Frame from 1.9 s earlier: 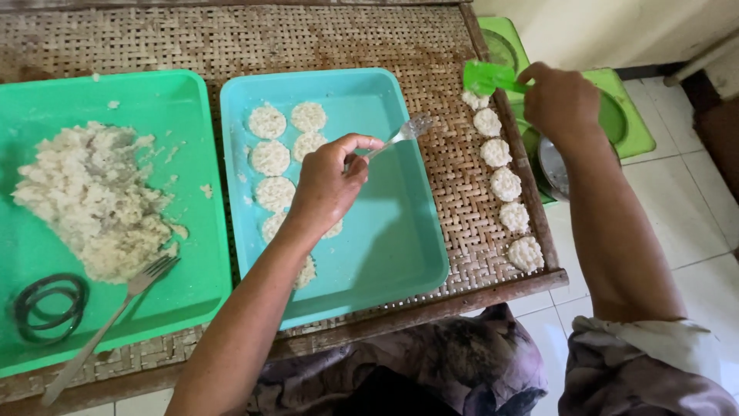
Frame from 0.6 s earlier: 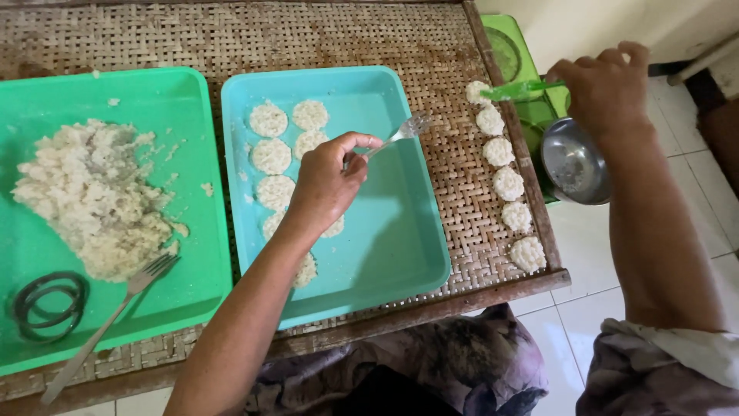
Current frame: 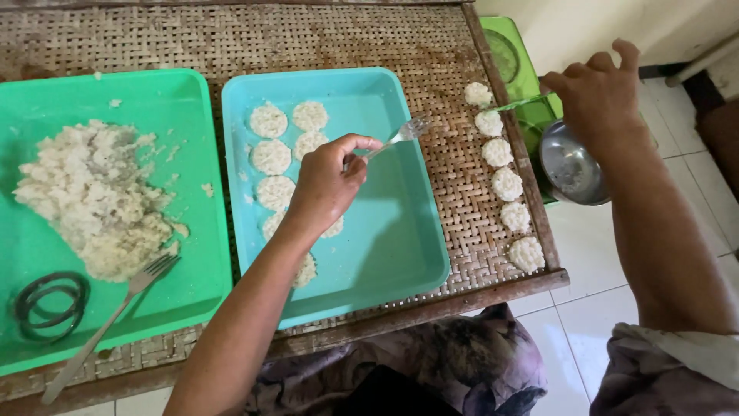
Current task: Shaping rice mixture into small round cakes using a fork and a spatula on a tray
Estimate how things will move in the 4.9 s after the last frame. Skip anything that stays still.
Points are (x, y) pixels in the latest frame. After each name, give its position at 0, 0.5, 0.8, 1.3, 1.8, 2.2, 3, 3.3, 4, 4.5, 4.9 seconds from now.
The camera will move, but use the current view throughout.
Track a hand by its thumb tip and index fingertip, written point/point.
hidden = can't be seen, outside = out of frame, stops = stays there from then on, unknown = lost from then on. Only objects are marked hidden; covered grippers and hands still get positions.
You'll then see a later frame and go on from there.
green plastic spatula: (522, 102) (531, 86) (518, 94) (530, 86) (516, 81) (506, 81) (518, 86) (542, 90) (533, 82) (506, 105) (528, 90)
metal fork: (390, 141) (390, 141) (391, 142) (389, 142) (391, 142) (391, 142) (392, 142) (391, 142) (390, 140) (389, 143) (368, 150)
left hand: (364, 164)/(379, 149) (366, 161)/(380, 146) (367, 164)/(380, 147) (364, 162)/(379, 147) (366, 163)/(381, 149) (366, 162)/(381, 148) (366, 166)/(379, 149) (364, 164)/(379, 149) (365, 165)/(380, 148) (362, 164)/(378, 150) (342, 168)/(357, 150)
right hand: (576, 119)/(549, 85) (585, 98)/(554, 68) (569, 102)/(546, 82) (578, 96)/(563, 82) (564, 88)/(546, 81) (551, 92)/(535, 79) (560, 94)/(551, 85) (571, 107)/(570, 91) (570, 93)/(563, 88) (540, 112)/(537, 100) (572, 118)/(559, 102)

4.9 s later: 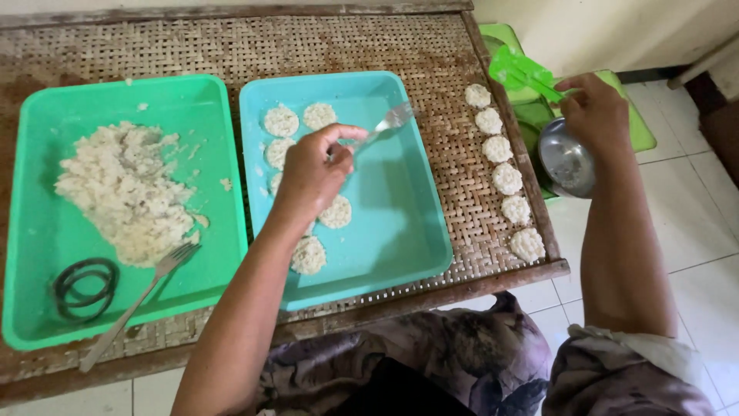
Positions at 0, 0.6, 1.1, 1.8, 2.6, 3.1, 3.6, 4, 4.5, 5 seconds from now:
green plastic spatula: (531, 79) (413, 182) (403, 209) (380, 225) (365, 215) (473, 156) (515, 71) (515, 66) (516, 68) (523, 68)
metal fork: (375, 133) (284, 169) (271, 208) (277, 212) (281, 209) (320, 154) (479, 60) stops
round rice cake: (335, 211) (335, 211) (335, 211) (335, 211) (327, 200) (421, 127) (485, 56) (480, 57) (484, 56) (476, 54)
left hand: (351, 150)/(365, 133) (261, 208)/(274, 183) (246, 231)/(263, 213) (256, 234)/(273, 216) (256, 233)/(274, 217) (293, 185)/(309, 161) (456, 77)/(472, 64) (463, 71)/(475, 66) (465, 71)/(477, 64) (458, 73)/(467, 64)
right hand: (574, 106)/(562, 90) (446, 197)/(439, 177) (428, 217)/(422, 202) (411, 238)/(410, 230) (382, 233)/(377, 213) (486, 185)/(488, 159) (529, 90)/(526, 77) (534, 75)/(534, 69) (536, 78)/(535, 72) (551, 77)/(551, 70)

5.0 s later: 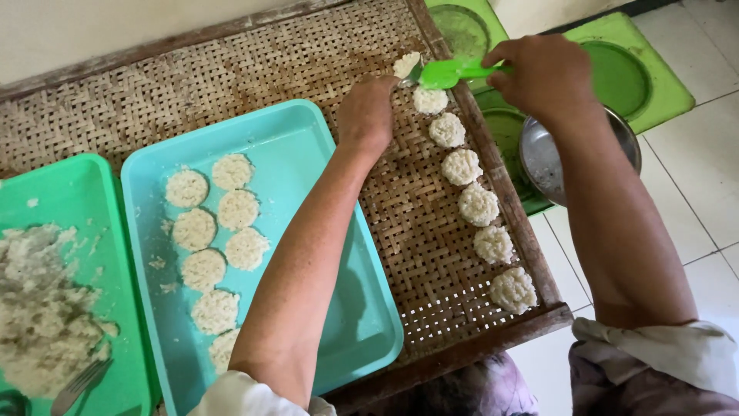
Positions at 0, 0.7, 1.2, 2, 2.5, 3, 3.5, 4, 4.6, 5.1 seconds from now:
green plastic spatula: (462, 72) (467, 57) (439, 62) (433, 64) (441, 64) (464, 43) (457, 56) (465, 58) (447, 54) (437, 56)
metal fork: (409, 79) (257, 174) (194, 291) (194, 308) (200, 309) (205, 307) stops
round rice cake: (406, 65) (418, 77) stops
left hand: (386, 94)/(397, 79) (230, 217)/(245, 176) (181, 358)/(182, 314) (183, 364)/(181, 322) (189, 362)/(188, 322) (192, 362)/(193, 321) stops
right hand: (496, 77)/(497, 66) (512, 63)/(492, 56) (478, 53)/(480, 70) (479, 61)/(456, 52) (491, 43)/(472, 43) (522, 39)/(503, 36) (504, 55)/(496, 46) (505, 54)/(498, 53) (496, 52)/(482, 46) (478, 53)/(471, 47)

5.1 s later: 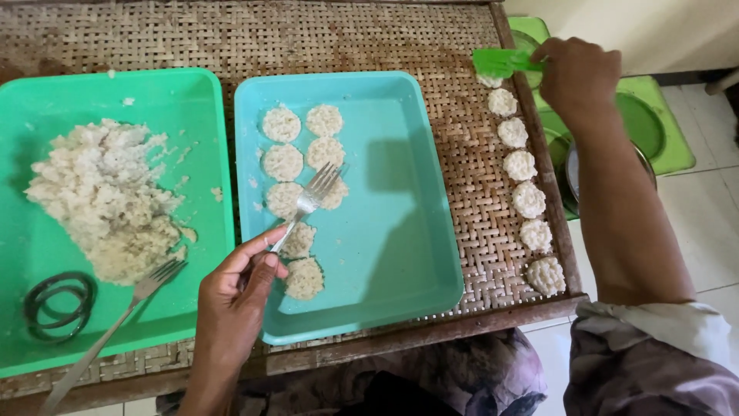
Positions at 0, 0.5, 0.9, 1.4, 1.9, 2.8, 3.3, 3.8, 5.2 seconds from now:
green plastic spatula: (512, 62) (519, 62) (533, 63) (515, 61) (528, 75) (543, 70) (407, 201) (390, 191) (368, 228)
metal fork: (297, 216) (296, 218) (297, 219) (296, 219) (295, 219) (264, 199) (258, 206) (274, 196) (268, 212)
left hand: (279, 261)/(280, 227) (279, 262)/(281, 230) (278, 261)/(280, 229) (278, 262)/(279, 230) (277, 263)/(278, 229) (249, 252)/(251, 218) (240, 244)/(252, 213) (252, 238)/(270, 203) (243, 251)/(258, 225)
right hand: (549, 68)/(544, 62) (559, 70)/(550, 60) (575, 75)/(560, 65) (551, 61)/(547, 61) (564, 74)/(560, 76) (576, 101)/(574, 81) (433, 227)/(426, 205) (417, 219)/(410, 201) (397, 250)/(391, 229)

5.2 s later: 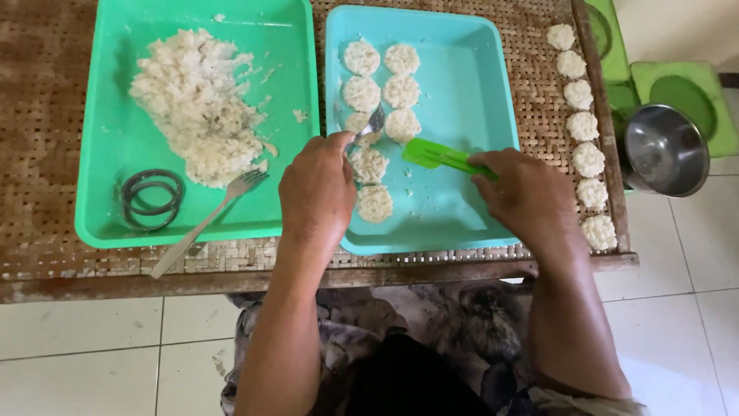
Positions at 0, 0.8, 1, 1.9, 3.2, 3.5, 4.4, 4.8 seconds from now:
green plastic spatula: (451, 159) (460, 142) (441, 140) (643, 216) (619, 250) (613, 248) (647, 262) (638, 248)
metal fork: (365, 129) (373, 136) (373, 135) (523, 172) (576, 238) (557, 236) (556, 232) (536, 232)
round rice cake: (402, 125) (402, 125) (398, 125) (587, 178) (568, 213) (568, 213) (560, 215) (554, 214)
left hand: (338, 162)/(350, 143) (348, 173)/(357, 147) (346, 174)/(358, 146) (485, 193)/(504, 176) (529, 247)/(563, 238) (513, 243)/(545, 231) (507, 245)/(540, 227) (492, 254)/(522, 225)
right hand: (480, 182)/(474, 163) (500, 161)/(488, 149) (473, 162)/(464, 150) (656, 241)/(660, 219) (627, 274)/(629, 256) (623, 277)/(626, 259) (660, 296)/(669, 272) (650, 278)/(654, 259)

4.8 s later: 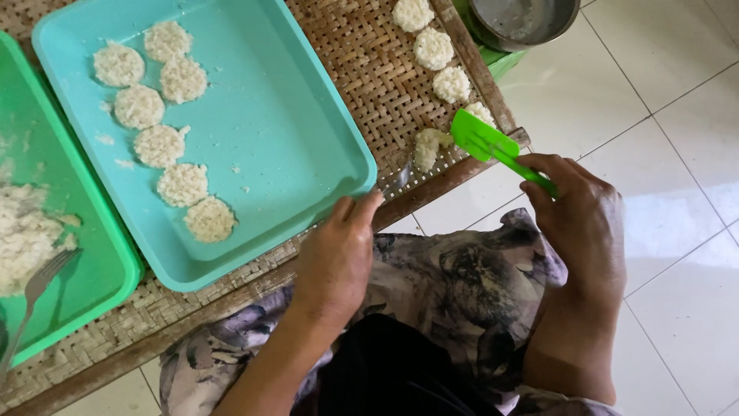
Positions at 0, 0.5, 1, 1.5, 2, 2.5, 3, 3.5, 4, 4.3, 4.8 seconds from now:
green plastic spatula: (506, 155) (504, 157) (479, 164) (476, 170) (472, 170) (484, 157) (454, 153) (454, 160) (434, 126) (442, 124) (441, 120)
metal fork: (395, 185) (394, 190) (398, 200) (398, 196) (398, 196) (356, 151) (349, 151) stops
left hand: (360, 227)/(377, 185) (365, 227)/(382, 189) (375, 236)/(386, 204) (373, 227)/(383, 196) (372, 225)/(384, 198) (324, 180)/(336, 157) (321, 183)/(333, 155) (326, 192)/(329, 160) stops
right hand: (526, 183)/(523, 162) (527, 188)/(528, 165) (512, 185)/(510, 169) (511, 192)/(508, 172) (508, 190)/(503, 174) (520, 178)/(516, 161) (490, 169)/(486, 152) (496, 176)/(487, 157) (476, 124)/(475, 117) (494, 123)/(484, 104) (492, 121)/(480, 104)

